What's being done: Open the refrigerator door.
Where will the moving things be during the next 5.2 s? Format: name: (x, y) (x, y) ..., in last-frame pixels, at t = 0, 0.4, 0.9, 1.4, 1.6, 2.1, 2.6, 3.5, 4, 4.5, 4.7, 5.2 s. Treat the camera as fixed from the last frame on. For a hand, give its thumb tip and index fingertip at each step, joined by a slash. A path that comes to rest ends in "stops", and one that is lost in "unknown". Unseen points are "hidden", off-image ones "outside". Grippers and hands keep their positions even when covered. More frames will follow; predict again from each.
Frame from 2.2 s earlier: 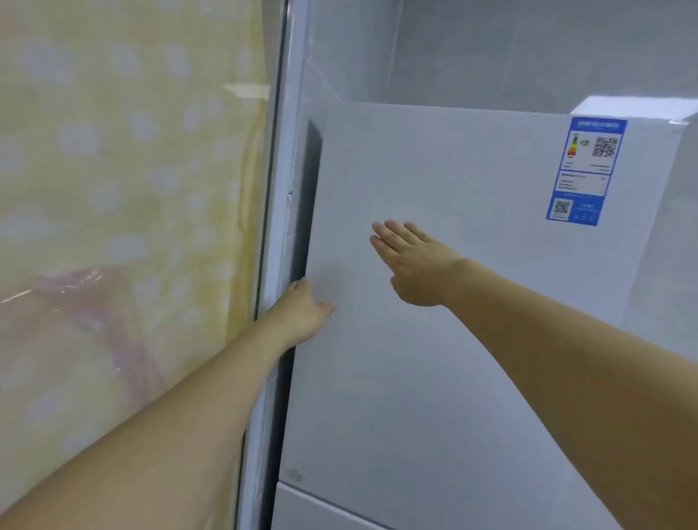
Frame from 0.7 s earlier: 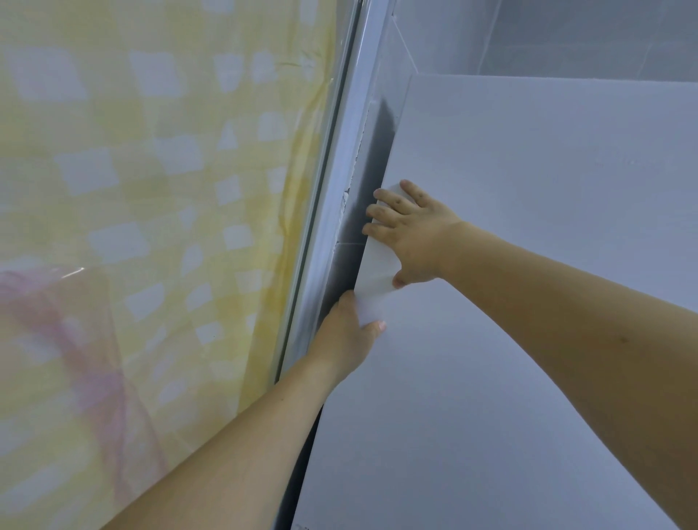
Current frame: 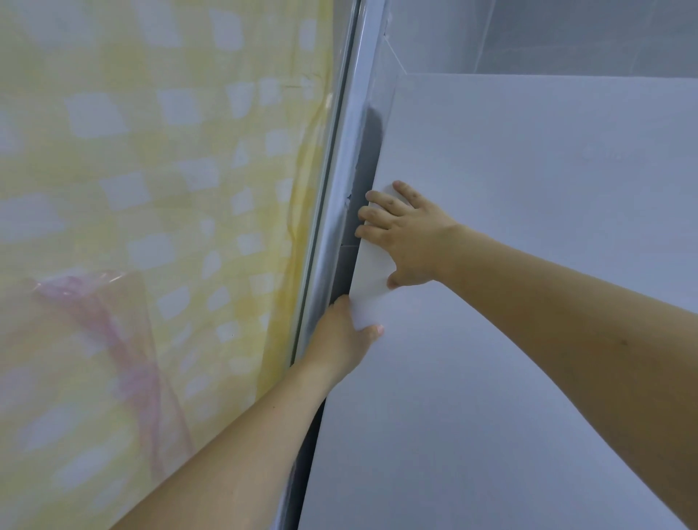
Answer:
white refrigerator door: (523, 317) (549, 341) (684, 447) outside outside hidden hidden hidden hidden hidden hidden hidden
left hand: (379, 319)/(364, 301) (350, 323)/(347, 328) (333, 405)/(328, 422) (345, 491)/(309, 523) outside unknown
right hand: (384, 278)/(354, 218) (375, 291)/(337, 216) (395, 344)/(327, 228) (438, 410)/(351, 245) (500, 480)/(395, 278) unknown

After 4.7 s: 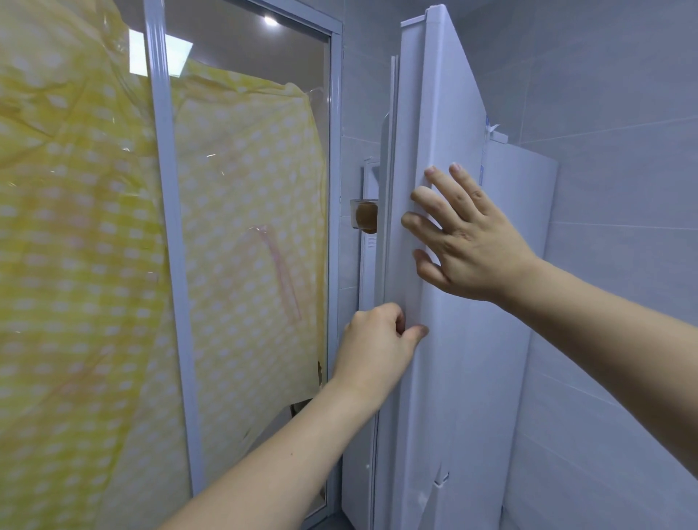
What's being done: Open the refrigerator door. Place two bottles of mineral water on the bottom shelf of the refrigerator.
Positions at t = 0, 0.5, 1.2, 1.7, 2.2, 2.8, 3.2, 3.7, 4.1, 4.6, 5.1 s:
white refrigerator door: (434, 290) (459, 287) stops
left hand: (423, 322)/(399, 335) (371, 300)/(352, 300) (66, 304)/(36, 282) outside outside unknown
right hand: (423, 242)/(421, 214) (388, 220)/(385, 174) (146, 276)/(161, 231) outside outside outside outside outside outside outside outside

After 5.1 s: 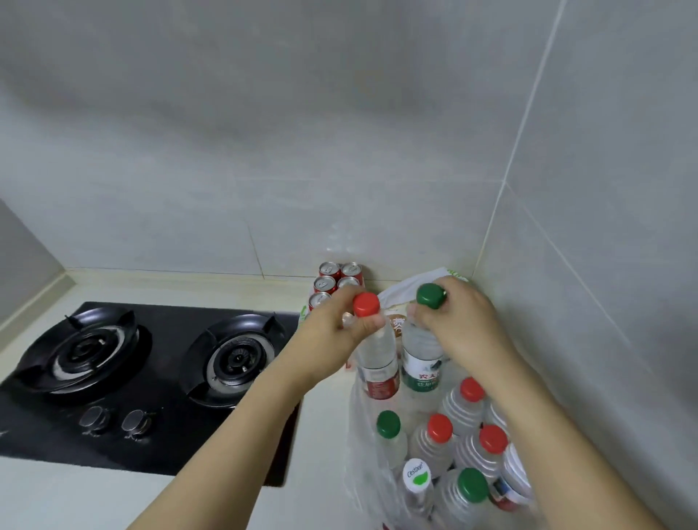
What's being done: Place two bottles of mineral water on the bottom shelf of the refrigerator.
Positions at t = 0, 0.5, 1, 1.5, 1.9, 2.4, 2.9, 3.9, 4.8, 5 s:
red-capped water bottle: (376, 355) (244, 314) outside hidden hidden hidden hidden hidden hidden hidden
green-capped water bottle: (423, 344) (323, 301) (1, 427) outside hidden hidden hidden hidden hidden hidden
left hand: (384, 313)/(379, 303) (195, 200)/(199, 209) outside unknown
right hand: (410, 303)/(426, 302) (312, 193)/(335, 210) outside outside unknown

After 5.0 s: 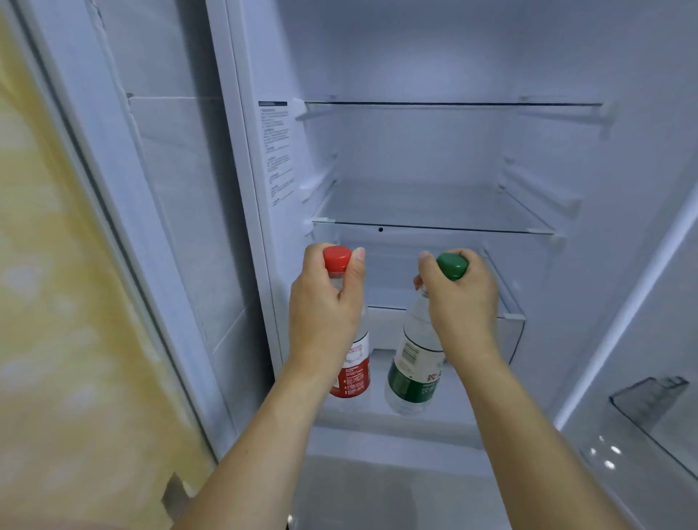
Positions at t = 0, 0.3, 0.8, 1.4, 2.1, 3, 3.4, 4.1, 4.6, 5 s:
red-capped water bottle: (351, 337) (350, 297) (349, 252) (343, 261) (341, 263) (346, 245) (347, 242) (347, 238) (344, 248) (344, 248)
green-capped water bottle: (420, 343) (410, 290) (393, 259) (387, 258) (379, 257) (368, 249) stops
left hand: (359, 249)/(347, 257) (355, 224)/(344, 232) (366, 220)/(352, 216) (358, 242)/(349, 239) (347, 286)/(338, 255) (344, 264)/(343, 245) (348, 259)/(346, 244) (345, 255)/(340, 247) (344, 259)/(335, 252) (340, 277)/(329, 260)
right hand: (426, 251)/(432, 268) (432, 221)/(431, 238) (417, 216)/(420, 224) (403, 234)/(412, 237) (383, 270)/(394, 251) (375, 252)/(377, 242) (377, 250)/(371, 239) (375, 251)/(372, 240) (371, 259)/(377, 250) (384, 276)/(397, 257)

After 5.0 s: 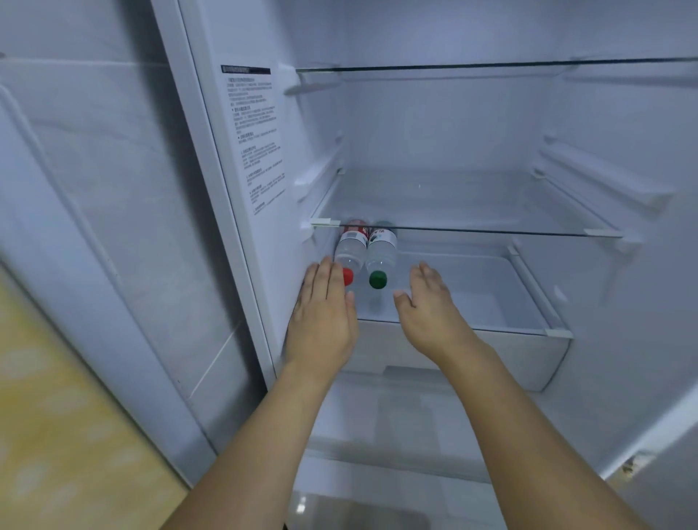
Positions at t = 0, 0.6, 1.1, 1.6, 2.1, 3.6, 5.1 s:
left hand: (348, 292)/(334, 268) (315, 344)/(299, 302) (349, 339)/(332, 296) (386, 328)/(368, 283) (398, 327)/(385, 281) (246, 417)/(219, 349) (145, 510)/(113, 398)
right hand: (401, 289)/(416, 263) (378, 347)/(393, 303) (431, 362)/(445, 313) (459, 355)/(474, 308) (473, 365)/(492, 319) (336, 404)/(342, 334) (268, 428)/(276, 341)

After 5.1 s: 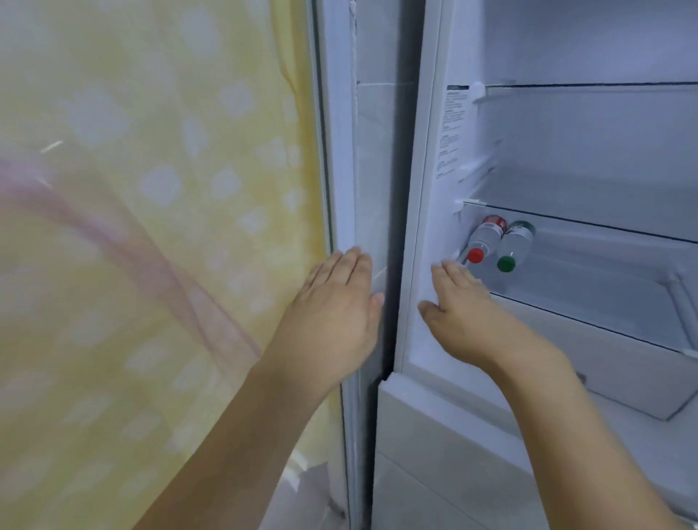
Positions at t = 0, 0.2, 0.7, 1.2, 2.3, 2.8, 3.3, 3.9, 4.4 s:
left hand: (378, 286)/(367, 242) (319, 312)/(303, 267) outside/(2, 419) unknown
right hand: (423, 295)/(434, 255) (367, 306)/(374, 263) (193, 429)/(207, 341) unknown

